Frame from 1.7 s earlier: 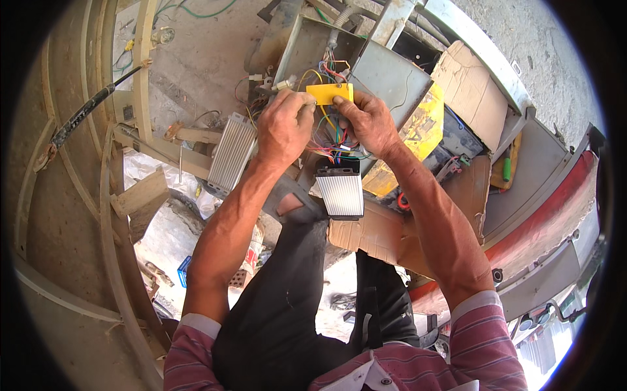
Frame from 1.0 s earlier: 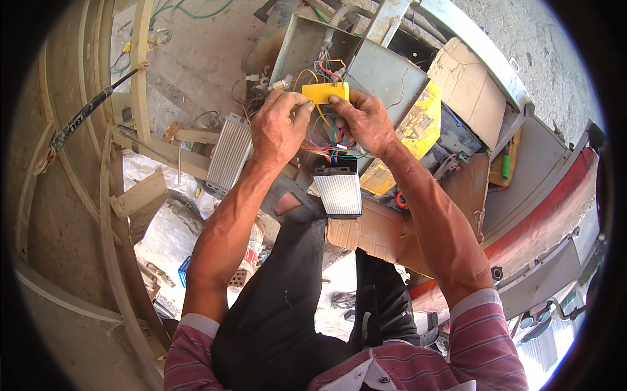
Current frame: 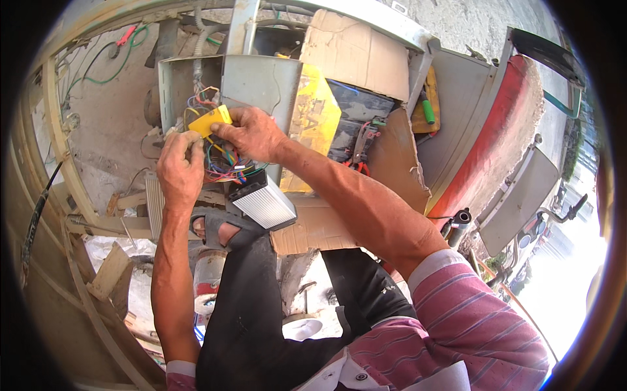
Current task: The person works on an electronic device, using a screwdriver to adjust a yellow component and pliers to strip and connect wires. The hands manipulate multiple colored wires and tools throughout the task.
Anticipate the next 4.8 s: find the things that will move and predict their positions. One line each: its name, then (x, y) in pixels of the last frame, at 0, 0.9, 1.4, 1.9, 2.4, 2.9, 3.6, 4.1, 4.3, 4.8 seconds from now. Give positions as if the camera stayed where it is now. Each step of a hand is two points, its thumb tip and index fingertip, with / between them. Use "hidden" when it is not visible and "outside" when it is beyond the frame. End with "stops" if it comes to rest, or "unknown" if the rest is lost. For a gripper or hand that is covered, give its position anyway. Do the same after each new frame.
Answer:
yellow terminal block: (210, 121) (214, 120) (214, 120) (209, 122) (198, 125) (194, 126) (213, 121) stops
green-handled screwdriver: (427, 108) (427, 108) (427, 108) (427, 108) (429, 108) (360, 109) (146, 154) (143, 138) stops
left hand: (198, 142)/(195, 136) (203, 139)/(199, 135) (203, 139)/(198, 137) (194, 131)/(192, 121) (413, 117)/(424, 113) (440, 130)/(451, 125) (125, 160)/(112, 141) (128, 146)/(116, 127) (129, 147)/(116, 128) (138, 143)/(123, 126)
right hand: (215, 128)/(220, 133) (221, 124)/(229, 133) (221, 123)/(230, 133) (214, 130)/(222, 135) (202, 135)/(207, 132) (202, 135)/(206, 132) (218, 125)/(221, 134) (221, 124)/(225, 132) stops

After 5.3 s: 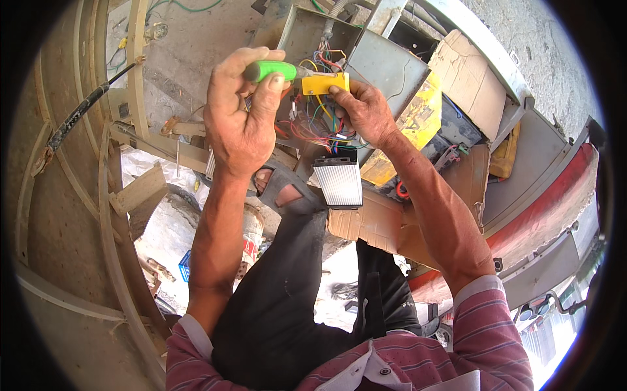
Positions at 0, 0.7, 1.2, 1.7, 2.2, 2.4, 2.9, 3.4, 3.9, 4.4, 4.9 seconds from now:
green-handled screwdriver: (284, 71) (301, 61) (295, 64) (285, 72) (287, 73) (286, 73) (283, 76) (284, 80) (284, 80) (274, 78) (287, 79)
left hand: (274, 78)/(262, 49) (317, 67)/(315, 36) (298, 73)/(305, 32) (288, 78)/(293, 34) (288, 83)/(299, 42) (283, 86)/(288, 42) (293, 85)/(288, 40) (296, 82)/(286, 37) (295, 89)/(279, 40) (285, 88)/(279, 40) (297, 80)/(292, 28)

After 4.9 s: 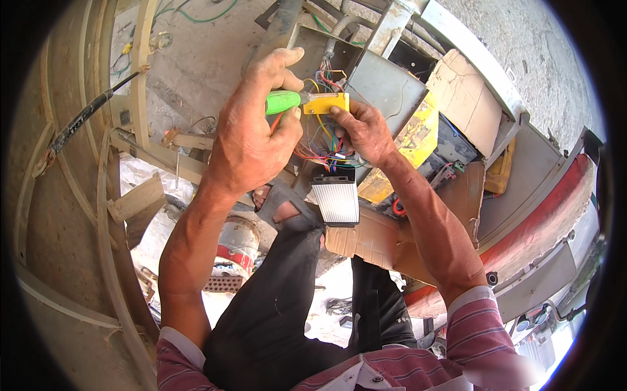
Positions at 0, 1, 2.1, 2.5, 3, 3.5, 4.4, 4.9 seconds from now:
green-handled screwdriver: (290, 100) (300, 91) (294, 79) (252, 123) (252, 120) (244, 113) (265, 123) (262, 122)
left hand: (299, 100)/(297, 49) (303, 97)/(309, 50) (298, 83)/(300, 55) (254, 120)/(246, 113) (259, 118)/(250, 111) (242, 101)/(235, 106) (272, 126)/(267, 98) (264, 130)/(261, 100)

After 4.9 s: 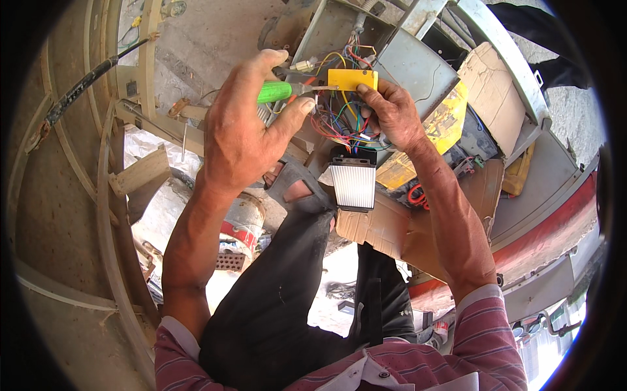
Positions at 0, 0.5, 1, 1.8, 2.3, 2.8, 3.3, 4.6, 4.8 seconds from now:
green-handled screwdriver: (284, 91) (279, 90) (282, 91) (282, 87) (288, 91) (284, 90) (284, 93) (255, 89) (231, 84)
left hand: (285, 101)/(285, 66) (281, 100)/(280, 61) (289, 103)/(283, 56) (284, 95)/(279, 44) (296, 98)/(290, 52) (292, 102)/(285, 55) (285, 102)/(281, 56) (245, 90)/(245, 67) (210, 95)/(221, 76)

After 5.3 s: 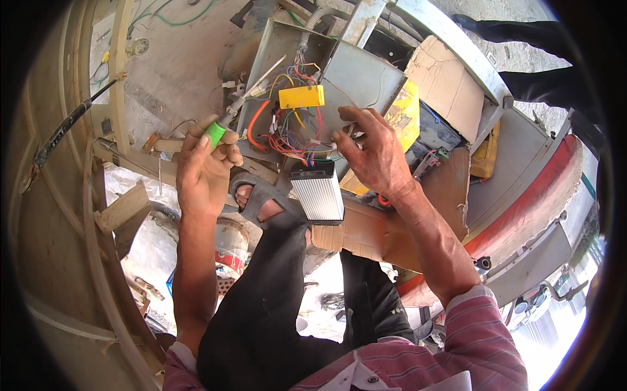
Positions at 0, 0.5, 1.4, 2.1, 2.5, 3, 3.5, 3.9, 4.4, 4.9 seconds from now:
green-handled screwdriver: (222, 124) (369, 187) (453, 148) (447, 150) stops
left hand: (201, 142)/(213, 118) (349, 206)/(358, 178) (338, 196)/(341, 178) (328, 163)/(330, 145) (313, 145)/(314, 127) (300, 140)/(301, 124) (290, 120)/(291, 108) (293, 94)/(294, 83) (305, 80)/(304, 71) (323, 76)/(315, 69)
right hand: (340, 136)/(345, 113) (376, 174)/(361, 171) (451, 137)/(456, 133) (447, 136)/(449, 128) (382, 101)/(392, 102) (376, 104)/(386, 105) (380, 99)/(381, 103) (388, 89)/(380, 91) (395, 80)/(386, 79) (394, 87)/(384, 86)

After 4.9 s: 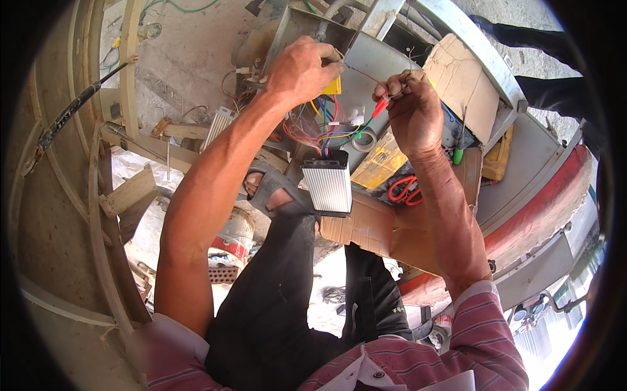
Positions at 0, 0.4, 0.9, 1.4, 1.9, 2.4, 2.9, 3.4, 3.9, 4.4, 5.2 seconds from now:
thin wire with red alligator clip: (383, 101) (385, 103) (385, 113) (377, 121) (373, 117) (372, 104) (371, 104) (371, 105) (366, 98) (365, 98) (373, 101)
small white wire connector: (327, 61) (340, 64) (324, 80) (326, 81) (326, 88) (324, 91) (322, 90) hidden hidden hidden (318, 96)
left hand: (340, 66)/(332, 58) (343, 54)/(338, 64) (323, 83)/(324, 87) (325, 89)/(324, 84) (321, 86)/(318, 74) (331, 89)/(328, 84) (327, 93)/(328, 82) (328, 95)/(328, 90) (328, 95)/(330, 90) (327, 93)/(326, 89) (311, 96)/(313, 85)
right hand: (412, 81)/(402, 80) (407, 81)/(397, 79) (394, 88)/(388, 86) (358, 90)/(353, 89) (351, 90)/(346, 91) (346, 95)/(341, 94) (344, 97)/(339, 96) (345, 100)/(340, 101) (341, 100)/(339, 107) (338, 102)/(337, 105) (345, 100)/(342, 103)

